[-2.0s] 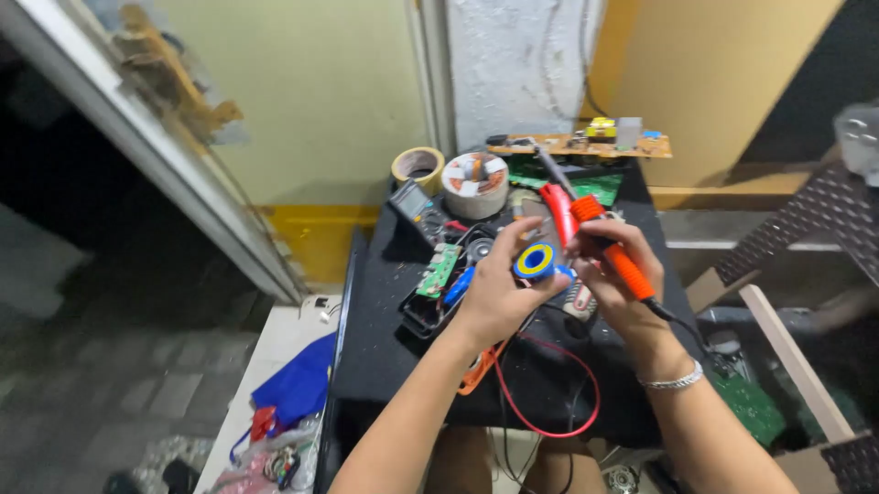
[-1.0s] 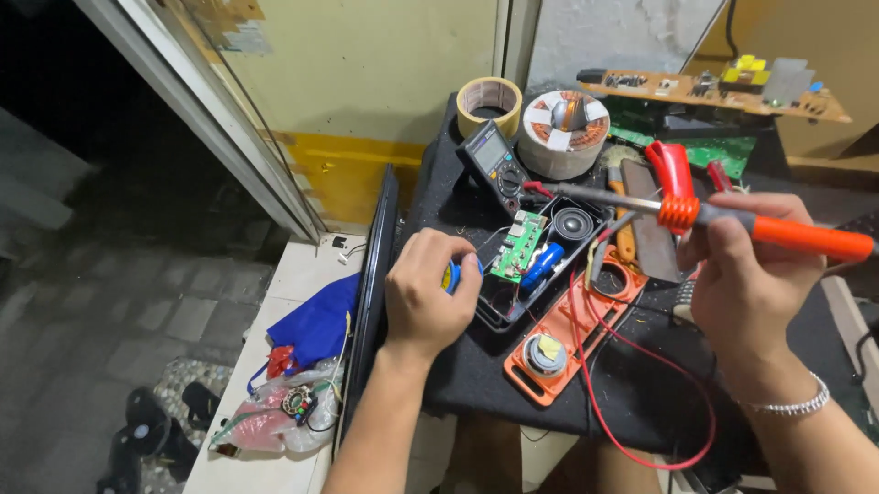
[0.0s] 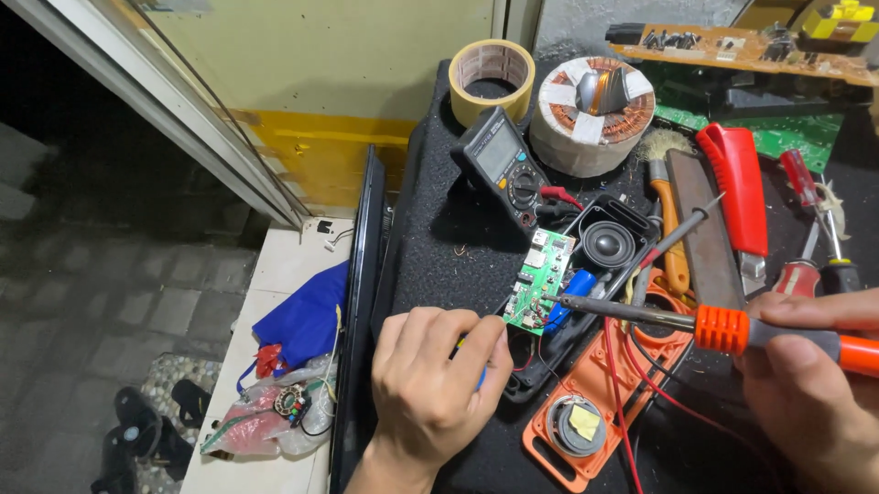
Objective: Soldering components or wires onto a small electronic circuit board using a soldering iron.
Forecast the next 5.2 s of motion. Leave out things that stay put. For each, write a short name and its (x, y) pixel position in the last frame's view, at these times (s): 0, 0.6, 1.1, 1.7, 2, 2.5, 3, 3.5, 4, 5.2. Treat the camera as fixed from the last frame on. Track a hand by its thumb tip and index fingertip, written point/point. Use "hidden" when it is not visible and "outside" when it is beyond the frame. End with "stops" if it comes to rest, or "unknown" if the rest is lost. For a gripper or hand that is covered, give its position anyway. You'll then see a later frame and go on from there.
orange soldering iron: (762, 335) (748, 350) (741, 355) (734, 355) (732, 349) (793, 309) (785, 386) (742, 379) (744, 388) (744, 401)
left hand: (491, 322)/(497, 323) (494, 323)/(497, 323) (496, 325)/(499, 325) (499, 322)/(502, 330) (495, 323)/(501, 320) (491, 322)/(500, 320) (504, 331)/(524, 327) (504, 318)/(528, 312) stops
right hand: (793, 336)/(772, 306) (773, 360)/(769, 324) (759, 363)/(772, 334) (748, 356)/(757, 335) (743, 353)/(751, 327) (773, 324)/(778, 286) (775, 376)/(769, 354) (730, 376)/(723, 346) (737, 385)/(728, 355) (736, 402)/(727, 371)

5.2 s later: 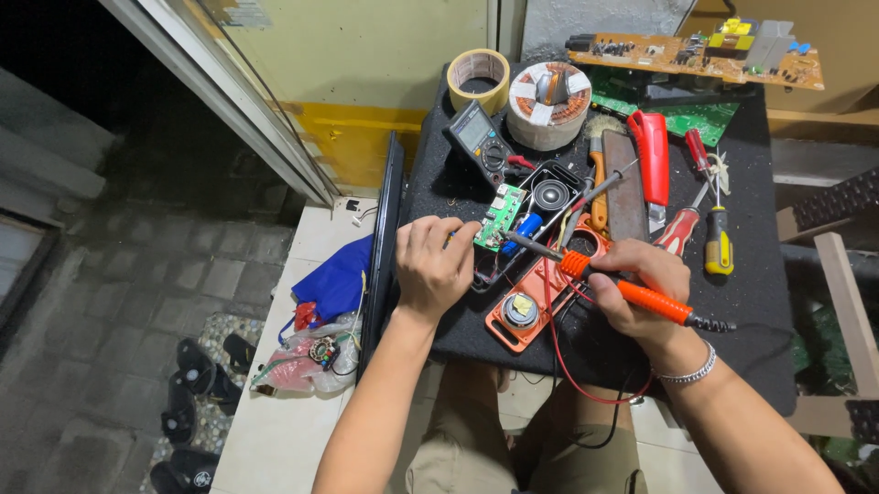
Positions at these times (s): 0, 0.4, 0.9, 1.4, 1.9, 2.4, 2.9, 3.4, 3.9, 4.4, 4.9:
orange soldering iron: (599, 276) (596, 280) (598, 279) (618, 268) (638, 251) (636, 265) (644, 265) (646, 264) (836, 234) outside (772, 411)
blue solder wire spool: hidden hidden hidden (452, 255) (440, 243) (439, 236) (447, 249) (438, 242) (424, 243) (423, 258) (458, 302)
left hand: (463, 231)/(477, 225) (463, 230)/(477, 224) (462, 229)/(477, 224) (456, 226)/(467, 222) (452, 215)/(451, 211) (452, 215)/(462, 212) (457, 225)/(466, 219) (452, 216)/(448, 208) (428, 223)/(428, 207) (417, 221)/(418, 211) (473, 270)/(463, 260)
right hand: (592, 275)/(593, 261) (588, 280)/(587, 265) (593, 280)/(590, 264) (612, 265)/(612, 254) (646, 246)/(644, 237) (648, 264)/(650, 252) (657, 265)/(660, 253) (659, 263)/(658, 249) (866, 231)/(846, 234) outside (686, 414)/(782, 391)

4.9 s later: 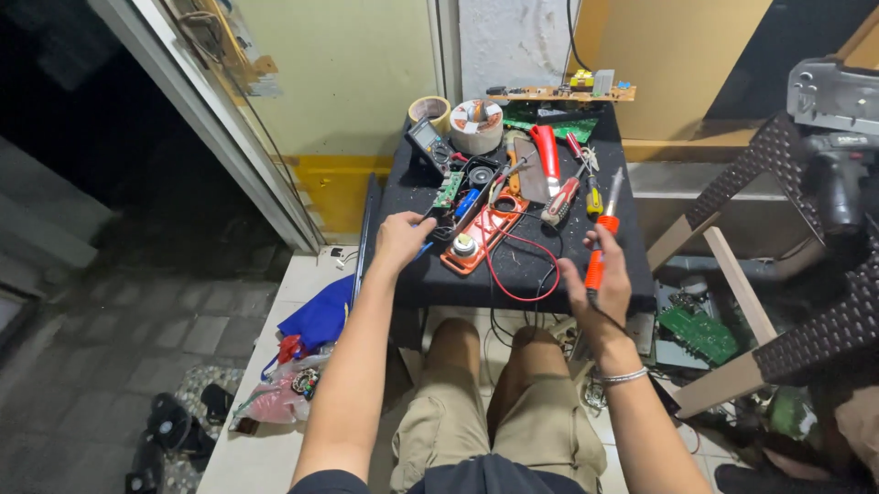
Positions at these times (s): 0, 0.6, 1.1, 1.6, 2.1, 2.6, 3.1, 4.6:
orange soldering iron: (603, 240) (481, 221) (515, 206) (529, 202) (596, 162) (771, 218) (597, 125) (570, 163)
blue solder wire spool: (422, 248) (426, 246) (440, 246) (457, 245) (478, 244) (425, 216) (453, 175) (461, 182)
black speaker case with green circuit board: (461, 198) (461, 200) (472, 205) (483, 208) (493, 209) stops
orange speaker cover: (483, 233) (488, 233) (515, 226) (523, 220) (539, 220) stops
left hand: (431, 219)/(425, 220) (436, 222)/(428, 225) (457, 231)/(449, 235) (475, 236)/(466, 240) (497, 233)/(488, 240) (437, 202)/(437, 205) (466, 163)/(467, 162) (474, 177)/(469, 177)
right hand: (562, 261)/(603, 224) (462, 255)/(472, 213) (504, 240)/(502, 200) (512, 232)/(517, 191) (584, 173)/(595, 153) (792, 236)/(761, 235) (598, 114)/(600, 122) (569, 151)/(571, 161)

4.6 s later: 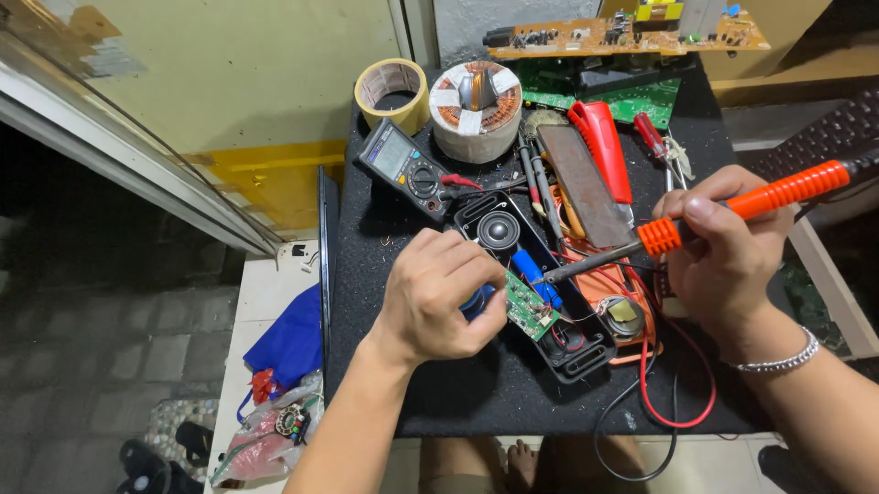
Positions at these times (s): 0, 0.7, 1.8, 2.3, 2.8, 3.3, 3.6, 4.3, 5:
orange soldering iron: (691, 225) (690, 231) (686, 240) (683, 244) (682, 247) (682, 248) (683, 250) (686, 261) (685, 261)
right hand: (692, 204)/(688, 217) (696, 211)/(691, 222) (688, 221)/(687, 231) (684, 225)/(682, 231) (684, 226)/(682, 232) (682, 230)/(680, 235) (685, 233)/(683, 238) (690, 247)/(690, 249) (695, 252)/(686, 247)

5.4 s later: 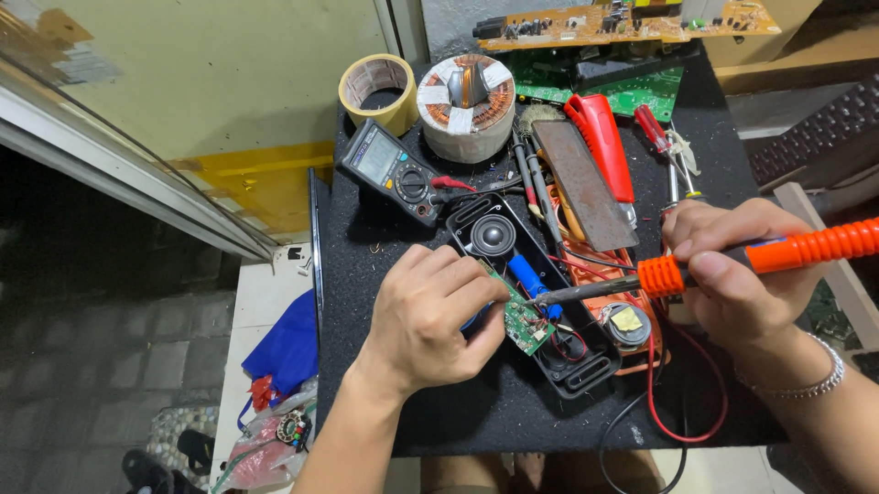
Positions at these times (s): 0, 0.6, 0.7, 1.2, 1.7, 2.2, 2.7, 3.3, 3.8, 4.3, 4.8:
orange soldering iron: (694, 269) (692, 271) (690, 272) (692, 275) (694, 275) (699, 275) outside outside (769, 182) (694, 200) (689, 187)
blue solder wire spool: (472, 320) (475, 320) (475, 320) (472, 312) (472, 313) (469, 320) (445, 307) (434, 351) (443, 383) (434, 386) (428, 386)
left hand: (499, 296)/(496, 302) (501, 298)/(500, 301) (502, 296)/(499, 302) (496, 281)/(496, 282) (496, 281)/(494, 285) (497, 282)/(496, 287) (461, 273)/(468, 273) (427, 299)/(427, 299) (432, 343)/(432, 343) (435, 348)/(432, 349) (464, 351)/(451, 363)
right hand: (704, 257)/(695, 253) (700, 260)/(691, 253) (700, 262)/(691, 254) (701, 267)/(691, 257) (705, 266)/(694, 257) (710, 263)/(703, 258) outside outside (774, 163)/(775, 162) (686, 166)/(689, 178) (682, 153)/(694, 172)

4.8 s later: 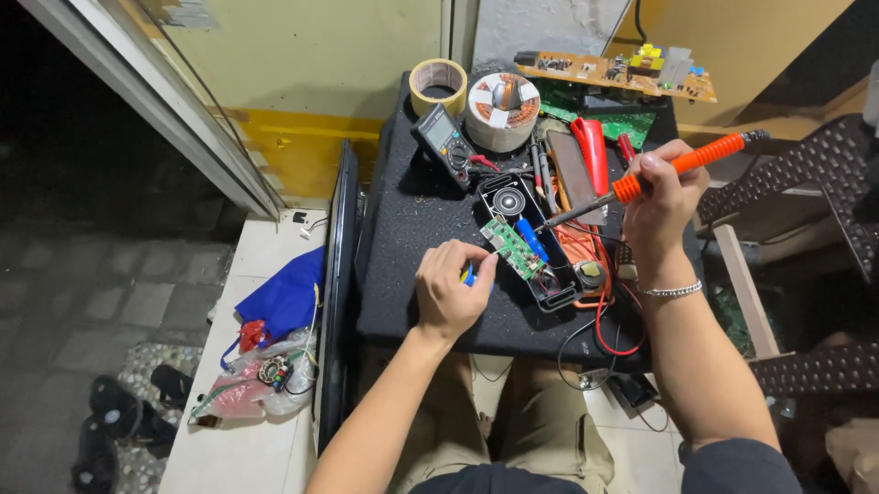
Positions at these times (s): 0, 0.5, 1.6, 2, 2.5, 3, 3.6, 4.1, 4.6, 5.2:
orange soldering iron: (648, 180) (637, 189) (629, 200) (629, 201) (629, 202) (627, 203) (628, 204) (634, 202) (627, 205) (626, 207)
blue solder wire spool: (468, 274) hidden hidden hidden hidden hidden (507, 273) stops
left hand: (495, 255)/(486, 261) (518, 262)/(518, 269) (523, 261)/(523, 267) (523, 262)/(523, 268) (524, 262)/(522, 268) (523, 261)/(521, 268) (524, 253)/(516, 259) stops
right hand: (647, 156)/(652, 171) (634, 165)/(638, 181) (621, 180)/(623, 191) (622, 182)/(622, 192) (621, 183)/(622, 195) (620, 185)/(623, 197) (619, 185)/(621, 196) (629, 183)/(630, 194) (620, 187)/(622, 199) (620, 188)/(622, 200)

